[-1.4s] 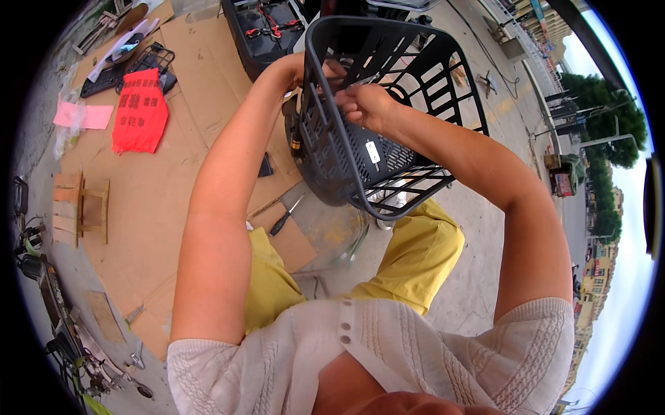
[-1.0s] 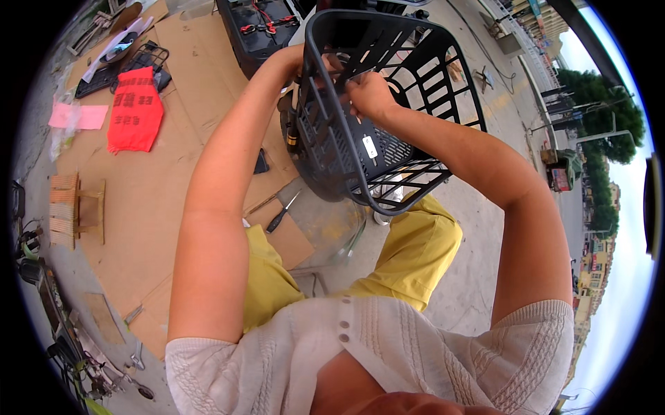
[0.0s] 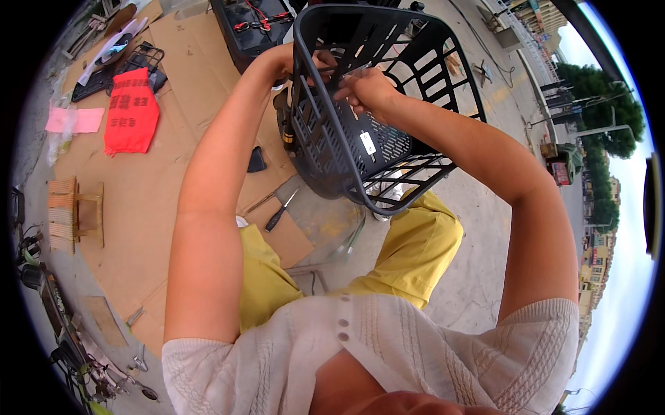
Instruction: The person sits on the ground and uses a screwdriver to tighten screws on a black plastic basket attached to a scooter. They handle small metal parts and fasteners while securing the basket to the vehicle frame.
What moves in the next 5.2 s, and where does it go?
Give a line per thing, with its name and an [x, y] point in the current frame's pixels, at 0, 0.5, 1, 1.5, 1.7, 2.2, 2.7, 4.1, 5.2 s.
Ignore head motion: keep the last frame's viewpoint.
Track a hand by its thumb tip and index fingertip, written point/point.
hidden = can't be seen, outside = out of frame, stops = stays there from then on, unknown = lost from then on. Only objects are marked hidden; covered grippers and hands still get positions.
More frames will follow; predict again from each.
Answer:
black plastic basket: [383, 110] [382, 110] [382, 113] [372, 106] [365, 106] [360, 113] [345, 115] [409, 102] [380, 104]
left hand: [331, 67]/[332, 71] [330, 68]/[332, 74] [329, 68]/[332, 72] [331, 68]/[331, 67] [329, 67]/[329, 68] [324, 70]/[327, 70] [319, 66]/[323, 65] [269, 28]/[265, 27] [274, 32]/[290, 25]
right hand: [345, 79]/[339, 86] [343, 79]/[338, 87] [345, 76]/[339, 81] [365, 63]/[360, 71] [363, 64]/[357, 70] [359, 71]/[353, 77] [359, 84]/[351, 85] [484, 106]/[460, 92] [391, 83]/[380, 77]

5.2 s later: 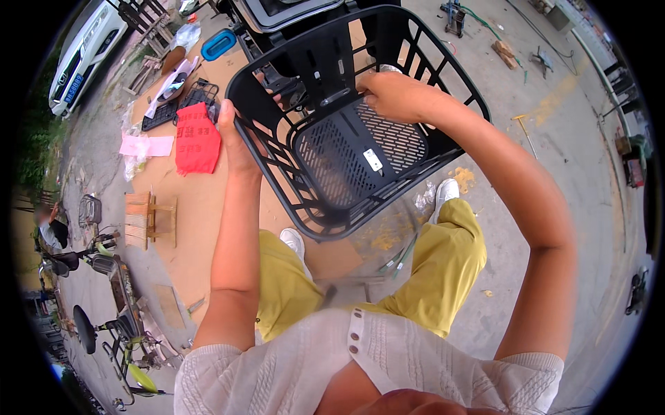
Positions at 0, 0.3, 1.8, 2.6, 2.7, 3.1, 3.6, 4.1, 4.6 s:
black plastic basket: [353, 124] [353, 119] [380, 108] [368, 113] [366, 113] [357, 123] [356, 119] [358, 116] [371, 110]
left hand: [221, 100]/[253, 77] [222, 100]/[252, 77] [199, 99]/[243, 78] [197, 100]/[238, 76] [198, 99]/[240, 76] [205, 91]/[247, 73] [207, 97]/[245, 78] [201, 104]/[239, 82] [195, 109]/[231, 84]
right hand: [376, 97]/[370, 92] [368, 107]/[373, 104] [477, 84]/[448, 68] [477, 124]/[450, 107] [475, 125]/[447, 110] [482, 115]/[459, 111] [481, 89]/[453, 86] [481, 93]/[453, 92] [480, 88]/[449, 84]

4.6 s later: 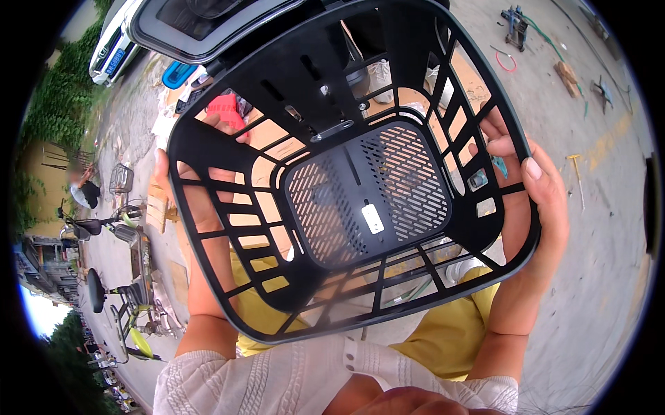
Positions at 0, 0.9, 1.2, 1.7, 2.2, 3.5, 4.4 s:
black plastic basket: [355, 174] [353, 173] [351, 175] [345, 183] [342, 181] [360, 208] [360, 208]
black-handled screwdriver: hidden hidden hidden hidden hidden [237, 298] [365, 246]
small metal mounting plate with bolts: [332, 131] [332, 131] [332, 131] [332, 131] [335, 131] [241, 194] hidden
left hand: [156, 151]/[201, 114] [156, 150]/[213, 114] [158, 145]/[213, 109] [166, 137]/[223, 107] [159, 143]/[215, 111] [145, 155]/[203, 121] [137, 184]/[156, 166]
right hand: [542, 172]/[494, 145] [543, 166]/[496, 142] [536, 153]/[520, 123] [381, 126]/[376, 134] [361, 118]/[356, 124] [276, 236]/[311, 236] [339, 259]/[347, 251]

